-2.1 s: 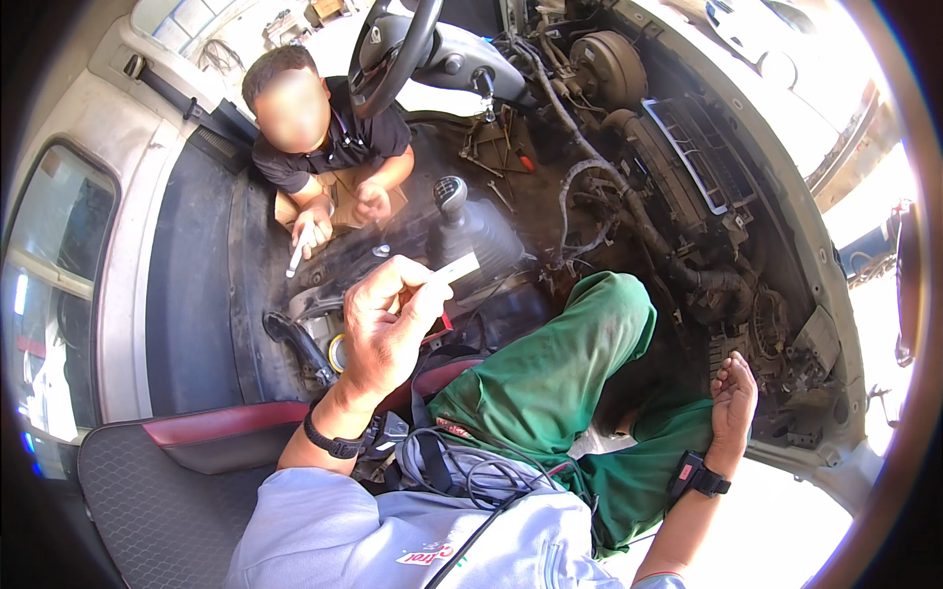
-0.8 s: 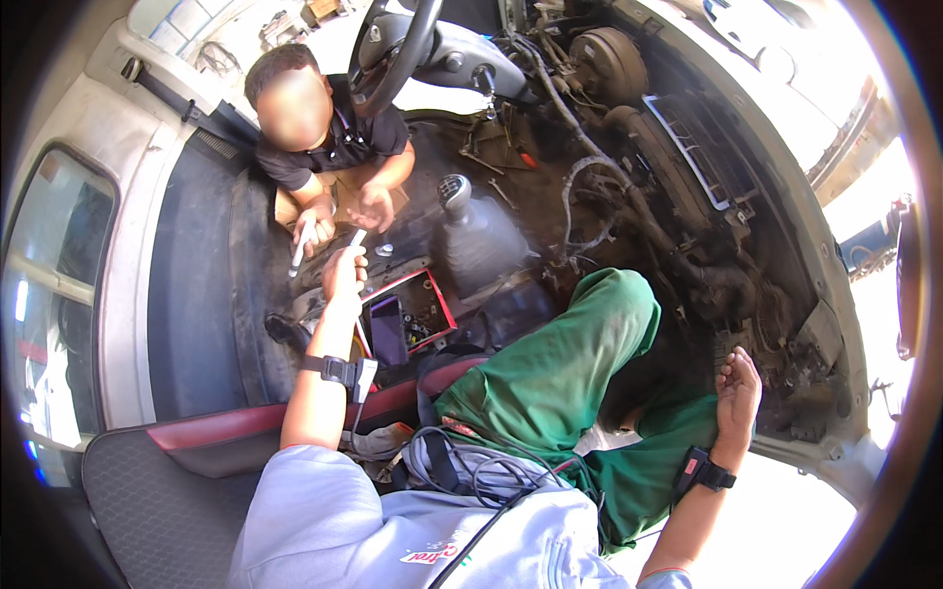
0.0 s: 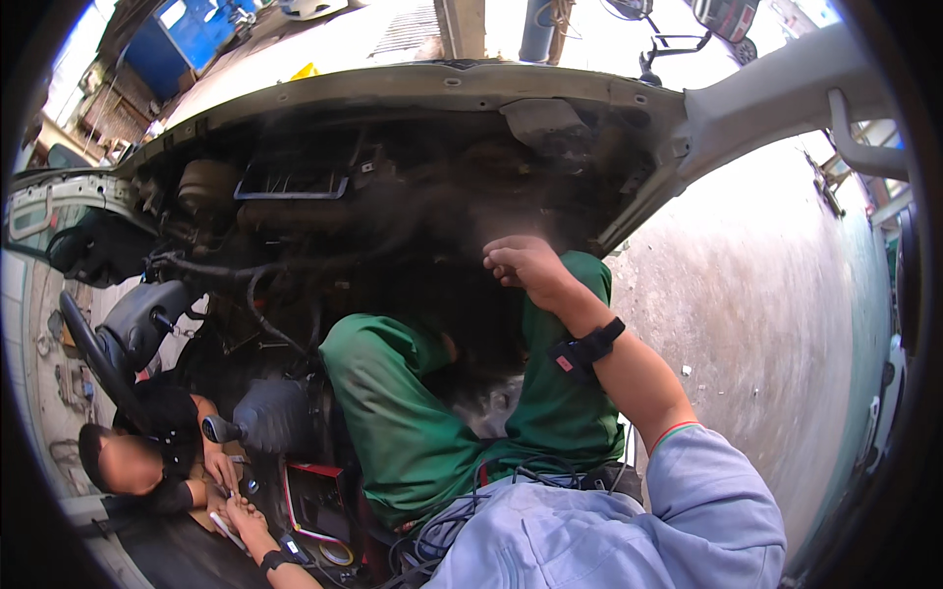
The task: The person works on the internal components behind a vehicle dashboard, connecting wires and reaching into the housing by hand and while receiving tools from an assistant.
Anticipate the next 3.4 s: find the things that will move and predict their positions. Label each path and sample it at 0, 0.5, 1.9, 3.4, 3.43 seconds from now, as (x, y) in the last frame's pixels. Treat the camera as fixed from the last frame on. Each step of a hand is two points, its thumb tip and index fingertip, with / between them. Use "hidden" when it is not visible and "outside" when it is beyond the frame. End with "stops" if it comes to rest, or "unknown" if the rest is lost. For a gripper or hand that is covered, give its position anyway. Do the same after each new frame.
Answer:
thick black wiring harness: (346, 259) (346, 259) (347, 269) (328, 273) (327, 271)
left hand: (229, 495)/(236, 498) (255, 431)/(257, 423) (365, 264)/(376, 274) (334, 277)/(338, 275) (335, 275)/(340, 273)
right hand: (494, 253)/(487, 253) (450, 222)/(440, 222) (416, 234)/(409, 202) (420, 229)/(414, 197) (422, 227)/(416, 196)

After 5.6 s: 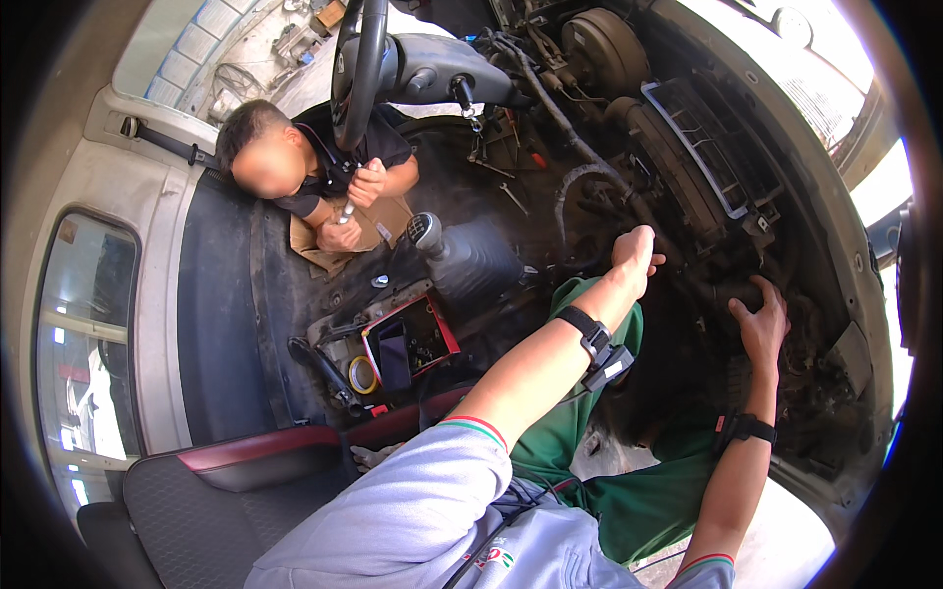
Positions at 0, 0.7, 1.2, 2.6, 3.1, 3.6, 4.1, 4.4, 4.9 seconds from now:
thick black wiring harness: (656, 236) (653, 233) (653, 232) (662, 240) (668, 251) (675, 259) (668, 251) (668, 237) (656, 231)
left hand: (647, 232)/(649, 237) (647, 233)/(650, 237) (647, 234)/(649, 237) (679, 248)/(683, 253) (733, 312)/(732, 322) (744, 320)/(738, 327) (742, 335)/(738, 345) (721, 306)/(721, 321) (685, 282)/(681, 257)

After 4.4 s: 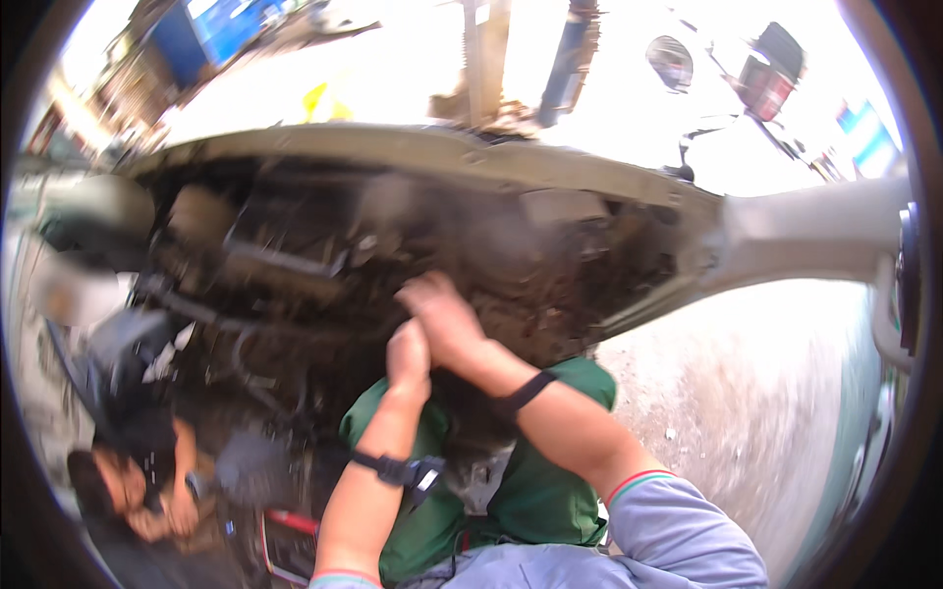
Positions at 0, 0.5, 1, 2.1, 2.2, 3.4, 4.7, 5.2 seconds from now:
left hand: (413, 320)/(431, 324) (375, 335)/(358, 321) (345, 341)/(331, 322) (347, 345)/(340, 322) (344, 340)/(335, 319) (353, 332)/(349, 335) (271, 328)/(274, 331) (274, 322)/(276, 334)
right hand: (414, 326)/(406, 298) (396, 331)/(389, 311) (423, 306)/(418, 284) (442, 309)/(432, 287) (448, 305)/(437, 277) (441, 298)/(435, 268) unknown

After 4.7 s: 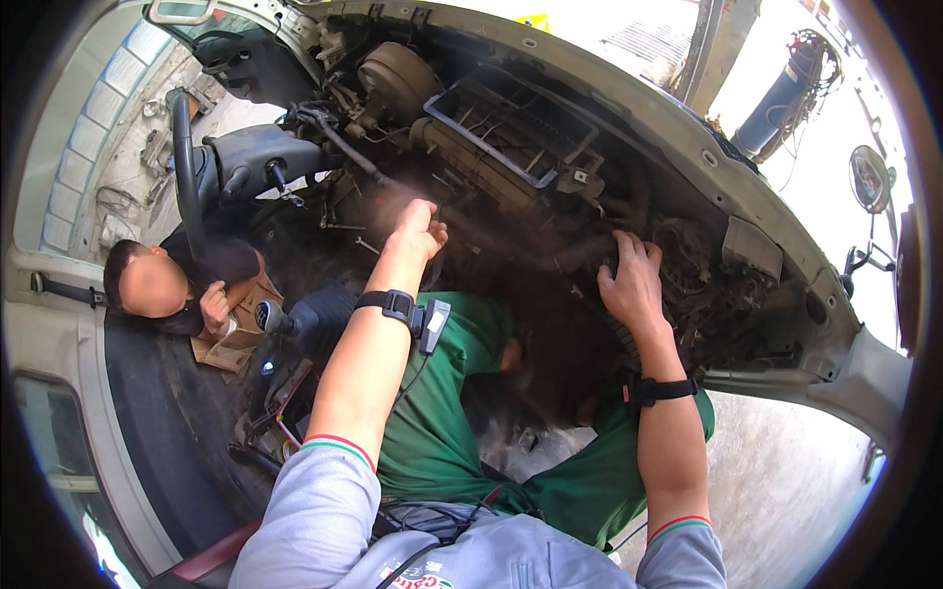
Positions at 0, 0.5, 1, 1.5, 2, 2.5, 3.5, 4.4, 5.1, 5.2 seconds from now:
thick black wiring harness: (483, 236) (485, 240) (486, 241) (490, 241) (488, 242) (488, 240) (460, 234) (475, 236) (478, 240) (467, 241)
left hand: (430, 206)/(432, 211) (438, 203)/(434, 215) (448, 196)/(445, 214) (445, 194)/(441, 213) (436, 220)/(441, 223) (437, 217)/(439, 220) (426, 211)/(431, 217) (430, 196)/(419, 213) (428, 210)/(433, 222) (425, 211)/(430, 224)

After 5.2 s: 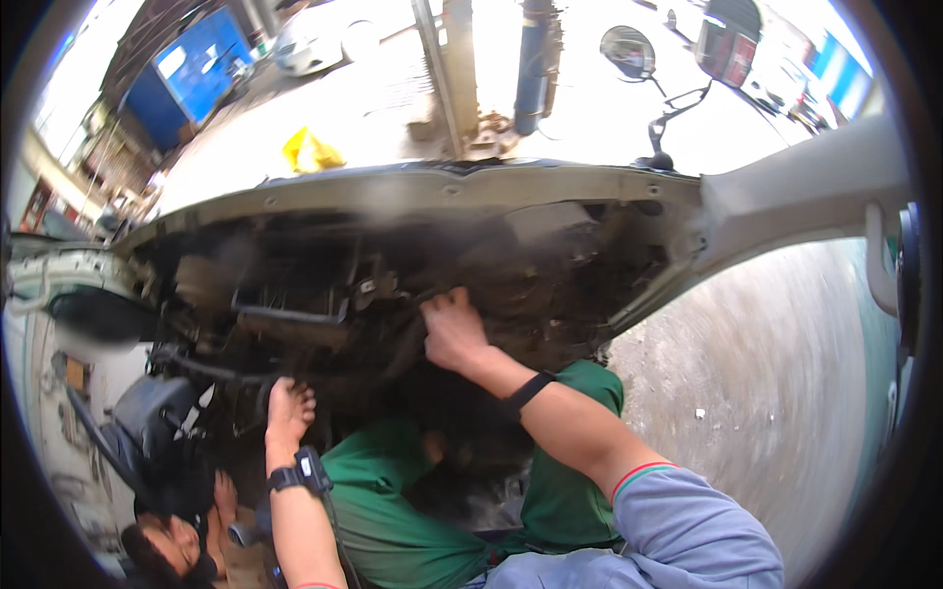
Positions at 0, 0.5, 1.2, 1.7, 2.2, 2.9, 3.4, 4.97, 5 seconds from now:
thick black wiring harness: (336, 381) (350, 366) (357, 365) (356, 365) (357, 368) (347, 345) (366, 350) stops
left hand: (295, 375)/(305, 383) (299, 369)/(306, 375) (301, 364)/(310, 371) (303, 363)/(303, 370) (302, 369)/(304, 371) (325, 408)/(332, 397) (385, 388)/(396, 380) (377, 383)/(384, 375) (377, 383)/(384, 376)
right hand: (442, 331)/(435, 308) (451, 322)/(439, 297) (455, 320)/(443, 296) (453, 321)/(441, 296) (452, 322)/(441, 298) (464, 305)/(447, 277) (482, 316)/(467, 282) (500, 348)/(502, 344) (500, 348)/(502, 345)

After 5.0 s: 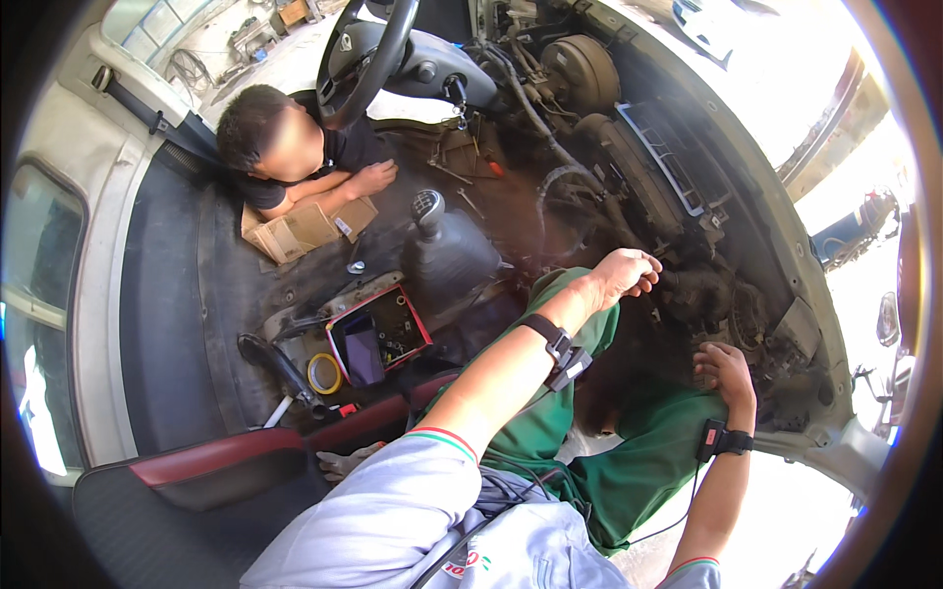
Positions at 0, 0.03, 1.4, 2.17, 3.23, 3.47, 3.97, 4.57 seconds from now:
right hand: (711, 347)/(704, 347) (711, 347)/(704, 347) (723, 348)/(720, 342) (720, 360)/(717, 348) (664, 282)/(658, 307) (677, 282)/(667, 303) (672, 290)/(665, 302) (669, 292)/(665, 307)

